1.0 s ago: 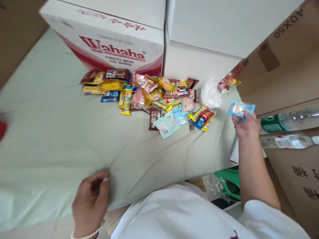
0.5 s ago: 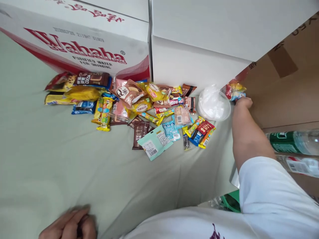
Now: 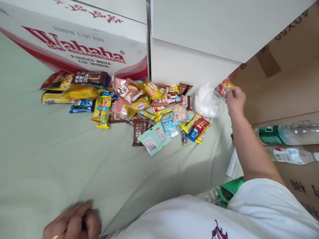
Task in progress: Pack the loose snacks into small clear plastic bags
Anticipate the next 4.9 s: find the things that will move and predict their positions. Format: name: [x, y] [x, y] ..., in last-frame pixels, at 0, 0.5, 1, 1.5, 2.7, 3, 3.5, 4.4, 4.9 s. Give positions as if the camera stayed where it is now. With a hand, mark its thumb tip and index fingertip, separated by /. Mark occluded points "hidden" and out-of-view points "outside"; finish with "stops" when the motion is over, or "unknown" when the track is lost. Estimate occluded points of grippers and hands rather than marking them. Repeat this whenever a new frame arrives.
light blue snack packet in clear wrap: [235, 108] [232, 102] stops
small clear plastic bag: hidden [224, 105] [136, 201] [128, 197] [136, 194] [142, 192] [135, 204] [144, 191] [144, 183]
left hand: [94, 210]/[96, 211] [90, 219]/[94, 213] [136, 210]/[139, 200] [122, 209]/[129, 202] [126, 208]/[131, 204] [127, 207]/[130, 204] [132, 203]/[133, 202] [142, 196]/[143, 195] [93, 202]/[98, 195]
right hand: [227, 92]/[224, 92] [221, 114]/[220, 114] [150, 198]/[141, 194] [139, 201]/[144, 192] [147, 193]/[149, 184] [142, 197]/[150, 186] [140, 208]/[141, 196] [144, 189]/[149, 182] [185, 175]/[187, 170]

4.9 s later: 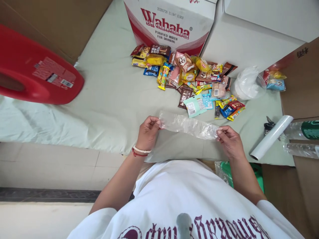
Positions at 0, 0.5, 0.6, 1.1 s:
small clear plastic bag: [188, 126] [185, 133] [182, 132] [182, 127]
left hand: [163, 121]/[161, 123] [179, 135]/[175, 135] [175, 132]/[171, 133] [178, 121]/[180, 119]
right hand: [218, 131]/[219, 131] [182, 126]/[181, 123] [182, 125]/[181, 125] [189, 128]/[182, 128]

